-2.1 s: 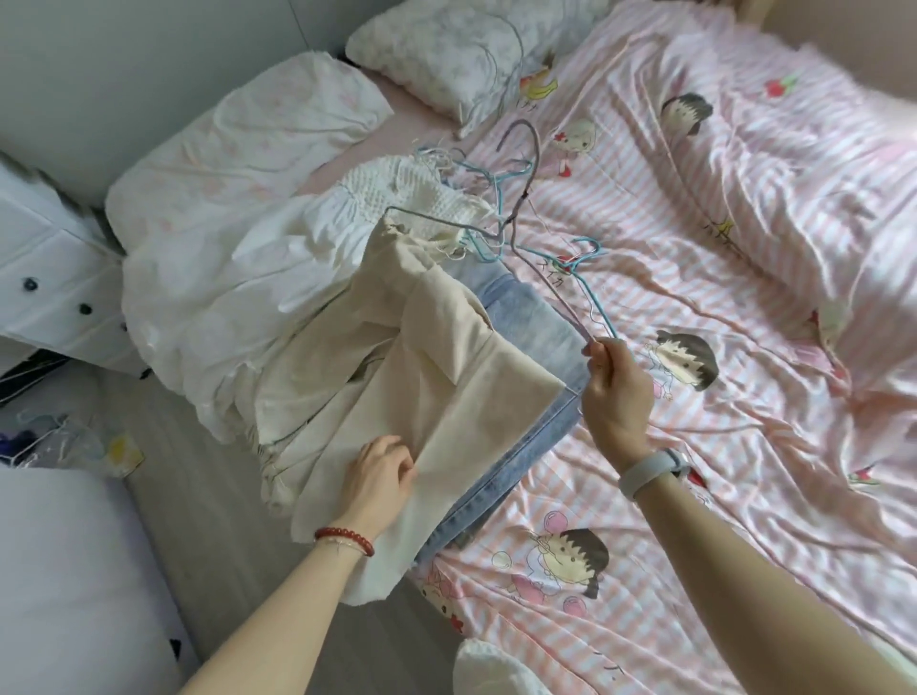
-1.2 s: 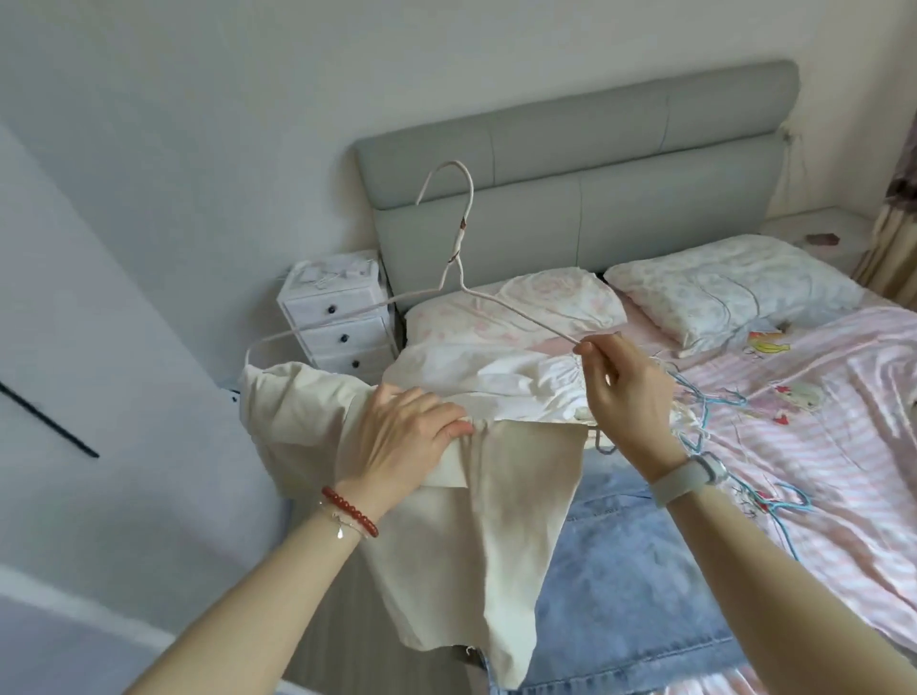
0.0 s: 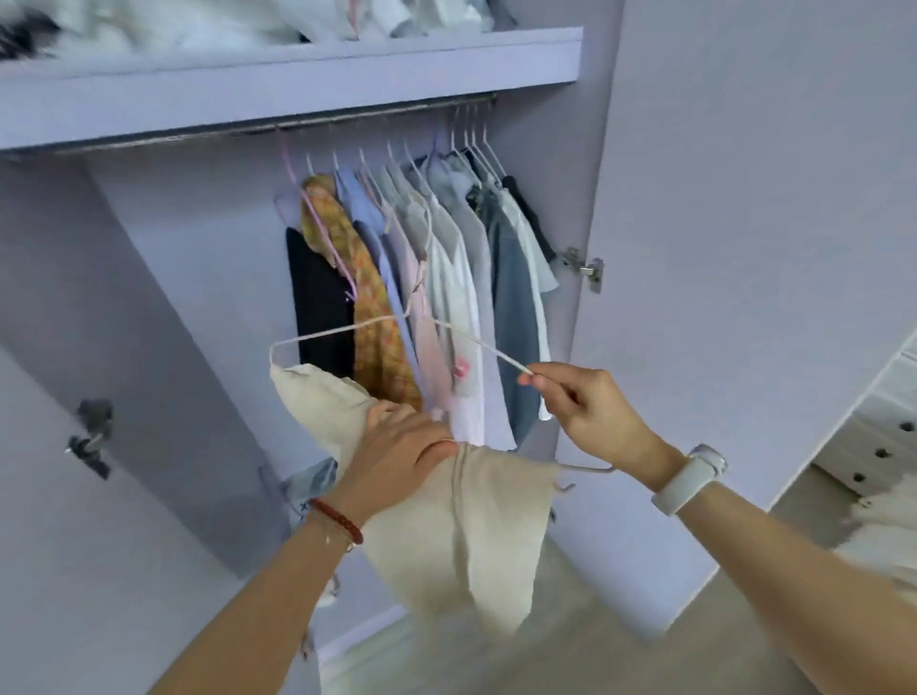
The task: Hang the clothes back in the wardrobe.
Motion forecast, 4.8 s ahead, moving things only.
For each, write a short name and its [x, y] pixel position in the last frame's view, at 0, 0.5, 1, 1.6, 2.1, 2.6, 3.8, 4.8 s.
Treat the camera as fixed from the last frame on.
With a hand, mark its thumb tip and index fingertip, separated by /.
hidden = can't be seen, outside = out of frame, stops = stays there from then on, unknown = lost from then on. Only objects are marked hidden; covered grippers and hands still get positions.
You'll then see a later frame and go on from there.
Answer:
cream trousers on a hanger: [437, 494] [305, 436] [239, 331] [266, 325] [284, 319] stops
left hand: [448, 434]/[442, 451] [246, 375]/[245, 367] [140, 191]/[99, 118] [143, 181]/[95, 101] [292, 296]/[287, 267] [620, 461]/[623, 435] outside outside
right hand: [536, 373]/[519, 381] [313, 322]/[303, 331] [270, 241]/[258, 248] [274, 234]/[274, 240] [375, 297]/[377, 282] [749, 530]/[745, 525] outside outside

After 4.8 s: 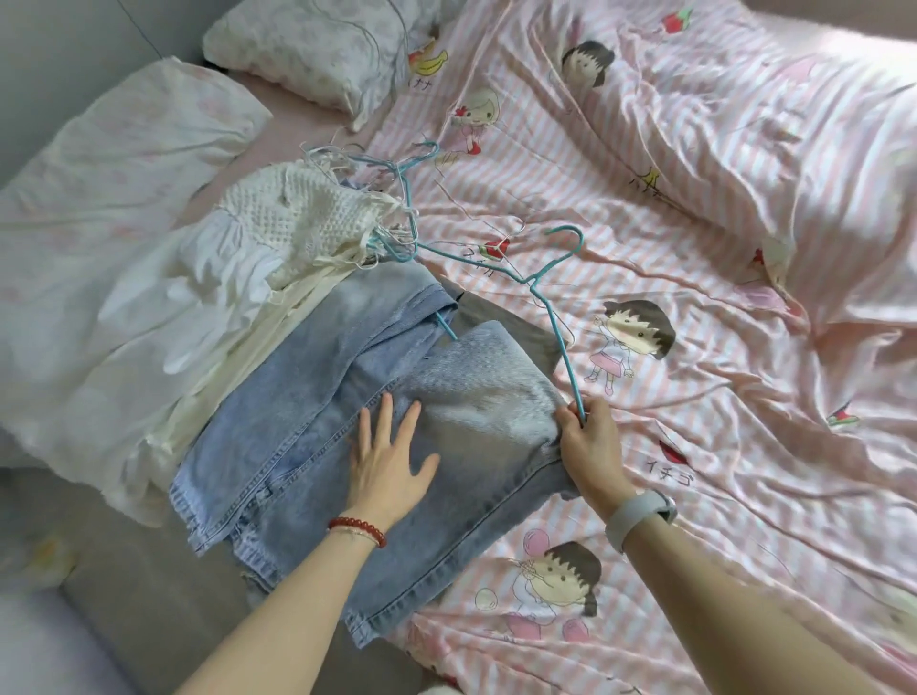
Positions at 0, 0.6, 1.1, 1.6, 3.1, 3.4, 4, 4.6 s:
blue jeans on a teal hanger: [394, 444] [539, 553] [595, 572] outside hidden hidden hidden hidden
left hand: [436, 450]/[412, 396] [536, 524]/[518, 469] [559, 458]/[543, 397] [22, 449]/[40, 328] unknown
right hand: [560, 401]/[566, 409] [784, 507]/[776, 507] [773, 416]/[765, 423] [846, 411]/[748, 366] unknown

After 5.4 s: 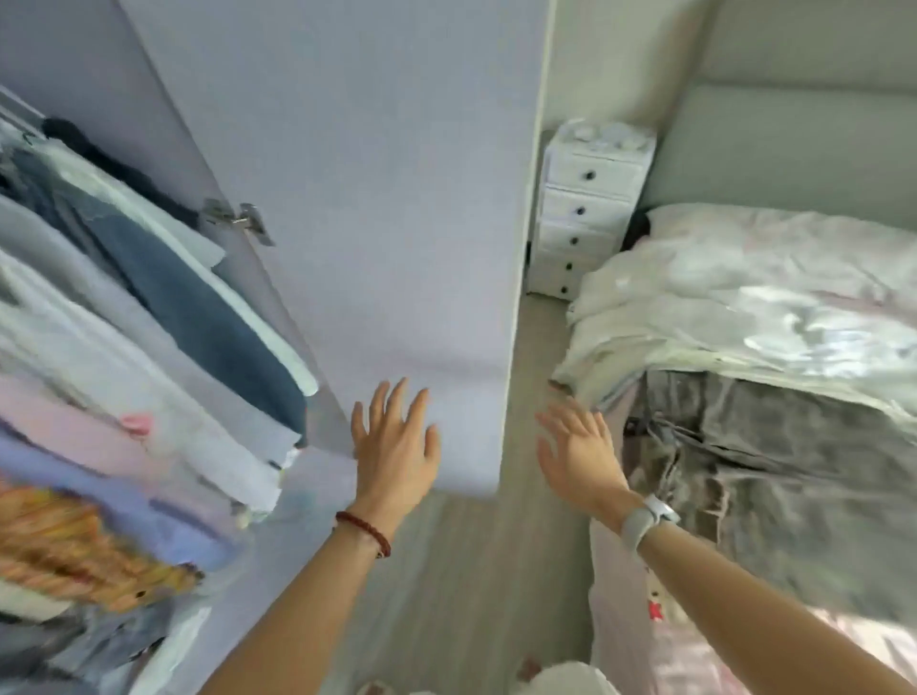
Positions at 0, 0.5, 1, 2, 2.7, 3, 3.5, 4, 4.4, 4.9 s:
camouflage trousers on a wire hanger: [781, 480] [781, 480] [781, 480] [881, 496] [908, 509] [912, 505] outside outside outside [614, 557]
left hand: [431, 430]/[424, 412] [834, 509]/[839, 482] outside [845, 484]/[834, 485] outside outside/[908, 514] [848, 486]/[845, 484] [900, 333]/[863, 323] [915, 199]/[862, 207] [523, 356]/[555, 359]
right hand: [538, 441]/[538, 427] outside outside outside outside outside outside outside outside [735, 344]/[719, 365]

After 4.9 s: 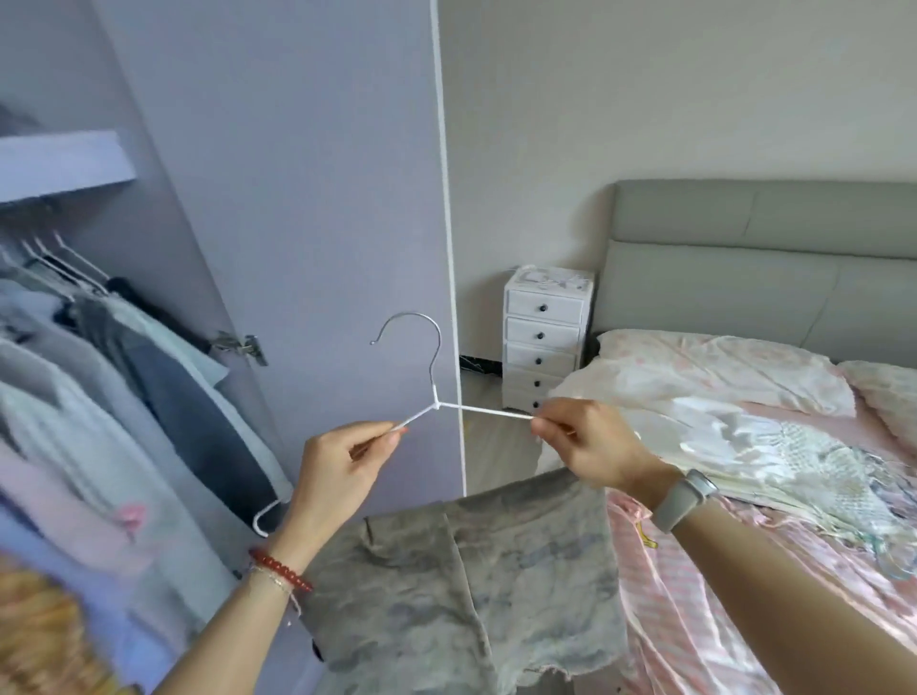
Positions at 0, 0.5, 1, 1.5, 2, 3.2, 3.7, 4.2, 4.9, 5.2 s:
camouflage trousers on a wire hanger: [466, 588] [124, 677] outside outside outside outside hidden hidden hidden hidden
left hand: [395, 435]/[413, 434] outside outside unknown
right hand: [529, 415]/[537, 433] [175, 499]/[177, 511] outside outside outside [14, 548]/[29, 538] [570, 487]/[566, 479] [736, 495]/[740, 487] [868, 522]/[867, 524] [904, 521]/[911, 538]

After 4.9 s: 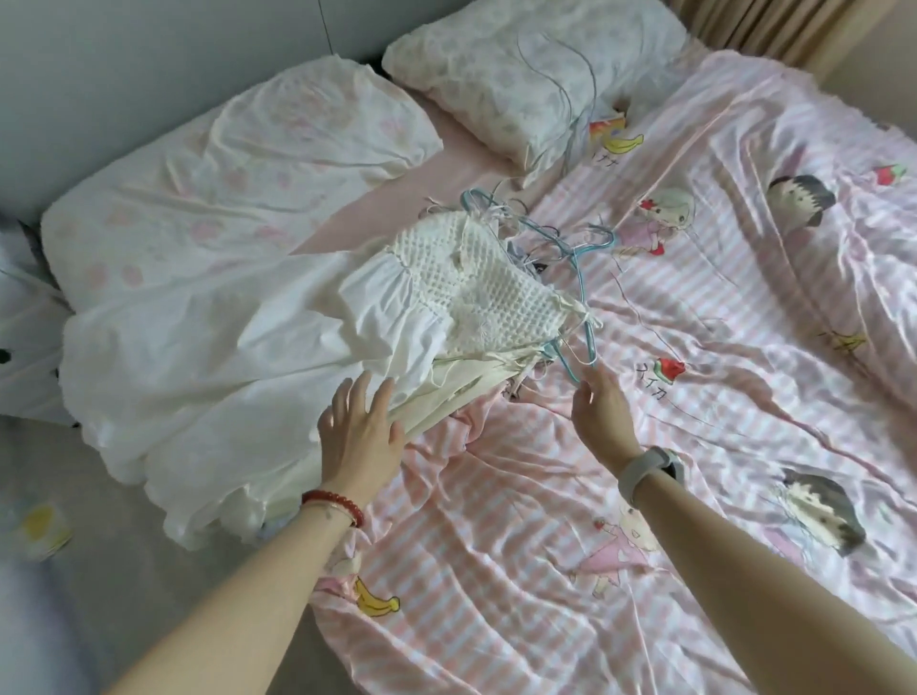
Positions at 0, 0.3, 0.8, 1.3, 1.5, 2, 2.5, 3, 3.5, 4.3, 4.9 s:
white crochet-top dress on a hanger: [337, 330] [337, 330] [356, 338] [345, 356] [345, 364] [339, 374] [266, 475] outside outside hidden hidden
left hand: [389, 424]/[386, 383] [432, 376]/[416, 332] [396, 357]/[397, 357] [367, 369]/[367, 387] [355, 389]/[359, 408] [302, 366]/[316, 375] [86, 563]/[75, 557] outside outside unknown
right hand: [586, 386]/[579, 374] [586, 310]/[593, 315] [591, 315]/[587, 314] [561, 337]/[562, 348] [566, 328]/[565, 348] [606, 327]/[595, 328] [475, 372]/[469, 372] outside outside unknown

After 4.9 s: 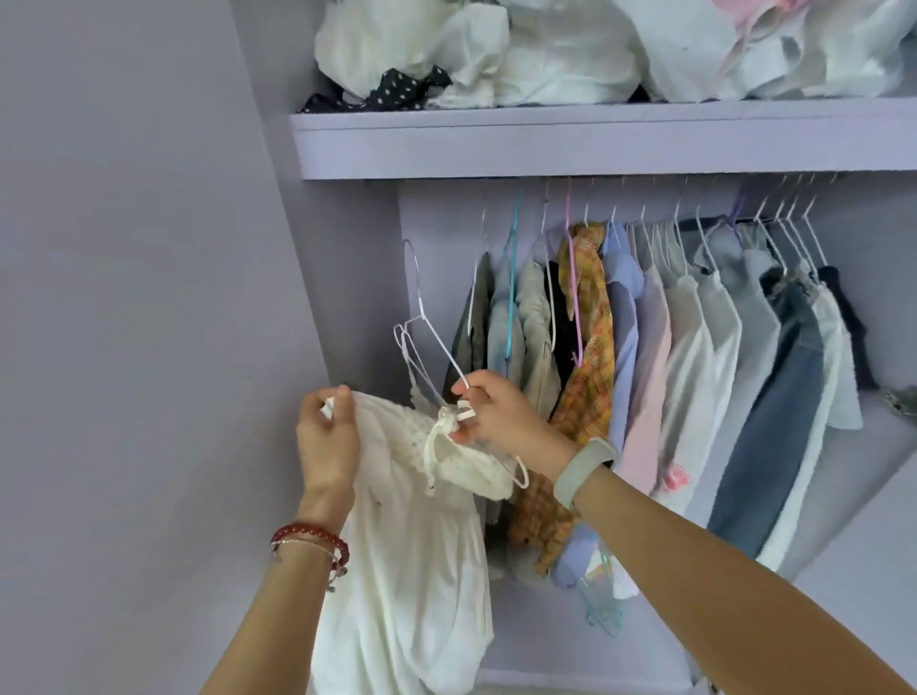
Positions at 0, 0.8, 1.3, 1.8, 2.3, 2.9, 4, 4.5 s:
white crochet-top dress on a hanger: [408, 530] [443, 416] [426, 390] [427, 352] [430, 400] [442, 371] hidden hidden
left hand: [339, 385]/[346, 395] [396, 320]/[400, 320] [378, 290]/[383, 290] [408, 241]/[411, 235] [429, 331]/[426, 335] [478, 407]/[474, 392] unknown
right hand: [472, 389]/[455, 391] [498, 324]/[489, 321] [474, 276]/[462, 266] [481, 286]/[473, 279] [485, 272]/[480, 282] [564, 402]/[563, 381] unknown

